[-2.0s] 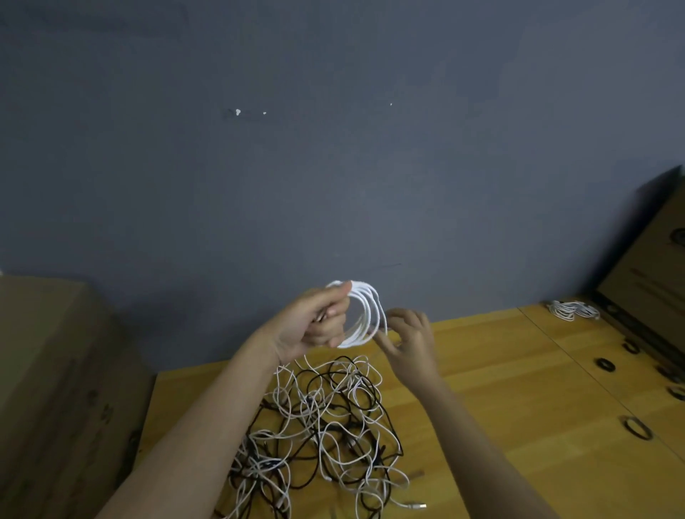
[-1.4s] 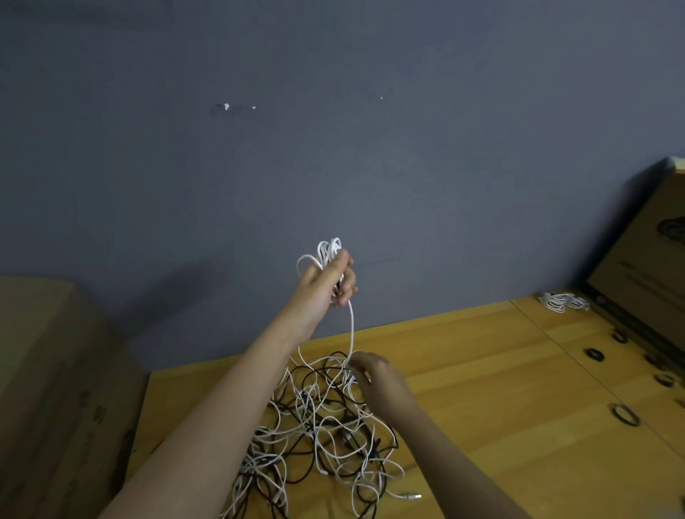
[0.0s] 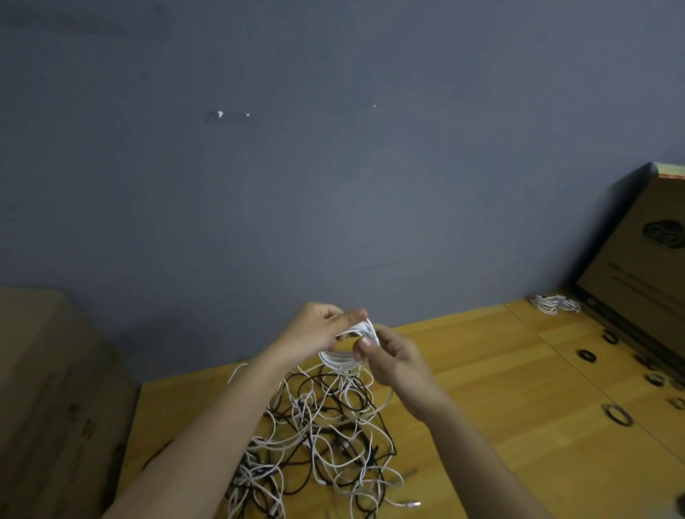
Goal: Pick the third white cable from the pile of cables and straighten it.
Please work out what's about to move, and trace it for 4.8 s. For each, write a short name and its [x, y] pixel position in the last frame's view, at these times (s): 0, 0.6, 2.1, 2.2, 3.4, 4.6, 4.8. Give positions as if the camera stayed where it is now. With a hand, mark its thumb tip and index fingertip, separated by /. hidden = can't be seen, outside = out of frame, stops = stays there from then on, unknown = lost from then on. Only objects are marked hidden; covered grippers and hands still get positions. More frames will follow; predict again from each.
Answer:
white cable: [349, 342] [345, 325] [340, 342] [340, 336] [362, 304] [366, 354] [354, 323]
left hand: [368, 311]/[353, 333] [341, 300]/[341, 321] [366, 352]/[345, 352] [355, 347]/[349, 344] [354, 277]/[358, 304] [372, 326]/[363, 351] [352, 294]/[354, 323]
right hand: [360, 339]/[351, 341] [392, 337]/[378, 341] [373, 350]/[375, 352] [366, 366]/[374, 380] [382, 333]/[380, 356] [386, 342]/[375, 353] [369, 366]/[360, 369]

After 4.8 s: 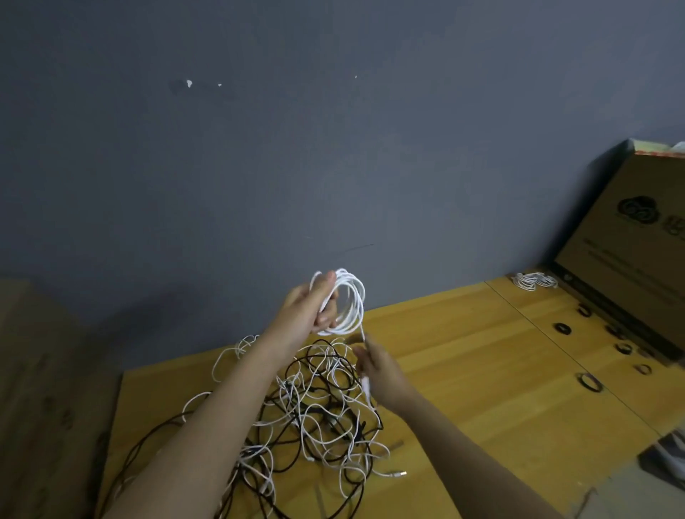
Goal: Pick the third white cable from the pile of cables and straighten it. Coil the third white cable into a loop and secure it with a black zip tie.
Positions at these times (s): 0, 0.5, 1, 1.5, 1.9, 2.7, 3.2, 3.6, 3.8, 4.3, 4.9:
white cable: [338, 303] [323, 302] [352, 354] [369, 456] [394, 486] outside outside [676, 350] [655, 333] [647, 330] [630, 317]
left hand: [335, 273]/[338, 303] [344, 313]/[327, 303] [361, 325]/[359, 359] [393, 432]/[364, 447] [407, 434]/[390, 473] outside/[684, 484] outside [674, 329]/[671, 338] [653, 315]/[646, 323] [601, 314]/[601, 318] [583, 312]/[578, 316]
right hand: [354, 345]/[345, 348] [322, 378]/[331, 386] [377, 327]/[369, 334] [394, 421]/[382, 405] [417, 462]/[399, 458] outside outside [684, 338]/[663, 341] [663, 325]/[654, 332] [653, 319]/[646, 326] [631, 306]/[627, 310]

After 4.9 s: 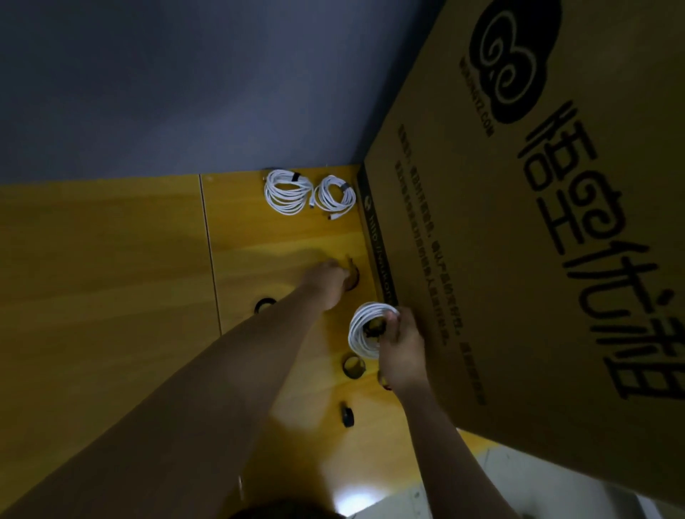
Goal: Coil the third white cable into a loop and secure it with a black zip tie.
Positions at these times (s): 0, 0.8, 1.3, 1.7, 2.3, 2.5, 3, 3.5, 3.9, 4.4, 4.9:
white cable: [372, 330] [163, 420] outside hidden hidden hidden hidden hidden outside outside outside
black cable tie: [352, 276] [171, 311] outside hidden outside outside hidden outside outside outside [55, 498]
left hand: [340, 279]/[340, 280] [167, 291]/[150, 284] outside unknown
right hand: [389, 309]/[382, 312] [253, 317]/[212, 319] outside outside outside outside outside outside outside outside [74, 485]/[103, 443]

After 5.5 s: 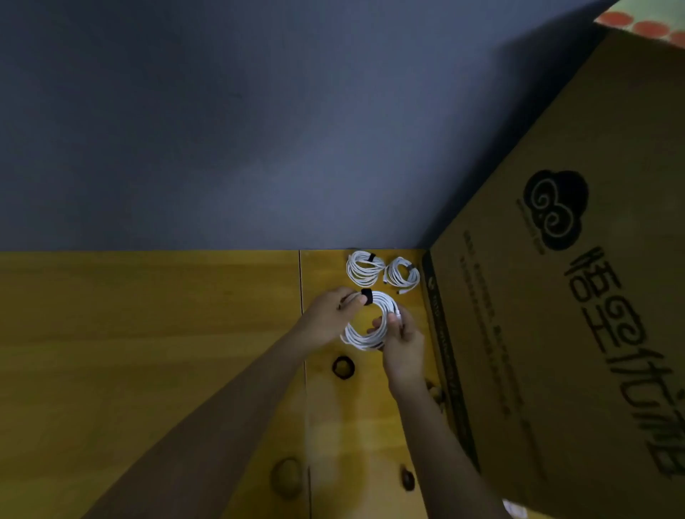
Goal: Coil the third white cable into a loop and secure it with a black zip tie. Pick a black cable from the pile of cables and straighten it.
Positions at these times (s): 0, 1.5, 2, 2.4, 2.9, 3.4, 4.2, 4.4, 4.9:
white cable: [369, 320] [329, 268] stops
black cable tie: [367, 296] [274, 294] hidden hidden hidden hidden hidden hidden hidden
left hand: [364, 296]/[357, 308] outside outside outside outside outside outside outside outside
right hand: [391, 314]/[378, 314] [104, 330]/[116, 322] outside outside outside outside outside outside unknown

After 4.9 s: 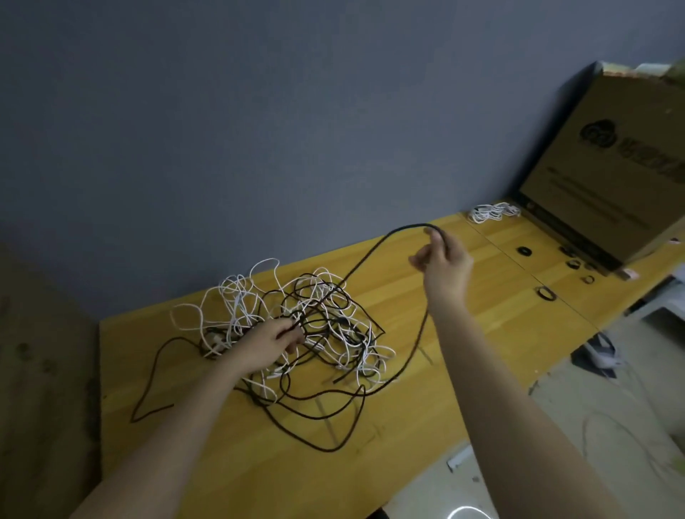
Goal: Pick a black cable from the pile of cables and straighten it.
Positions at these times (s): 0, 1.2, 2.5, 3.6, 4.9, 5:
black cable: [391, 232] [318, 277] [326, 304] [292, 290] [313, 280] [321, 276]
left hand: [302, 326]/[305, 341] [316, 264]/[337, 264] [316, 307]/[305, 335] [289, 278]/[302, 290] [298, 273]/[294, 290] [306, 274]/[301, 296]
right hand: [433, 237]/[421, 231] [354, 336]/[340, 308] [345, 307]/[343, 313] [322, 365]/[317, 352] [401, 282]/[381, 300] [416, 249]/[389, 262]

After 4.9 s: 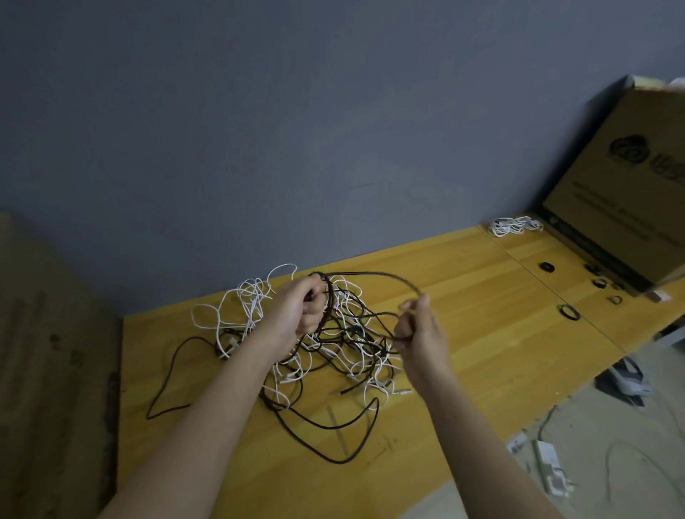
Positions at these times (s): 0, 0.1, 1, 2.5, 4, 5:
black cable: [330, 287] [338, 283] [298, 292] outside [369, 83] [330, 292]
tangle of black and white cables: [300, 337] [300, 337] [300, 337] [307, 259] [312, 359] [312, 359]
left hand: [317, 279]/[313, 295] [325, 281]/[321, 302] [306, 275]/[315, 290] outside/[303, 43] [338, 109]/[312, 148] [344, 307]/[330, 311]
right hand: [421, 293]/[399, 310] [438, 260]/[409, 272] [339, 370]/[332, 359] outside [412, 168]/[408, 188] [352, 340]/[350, 342]

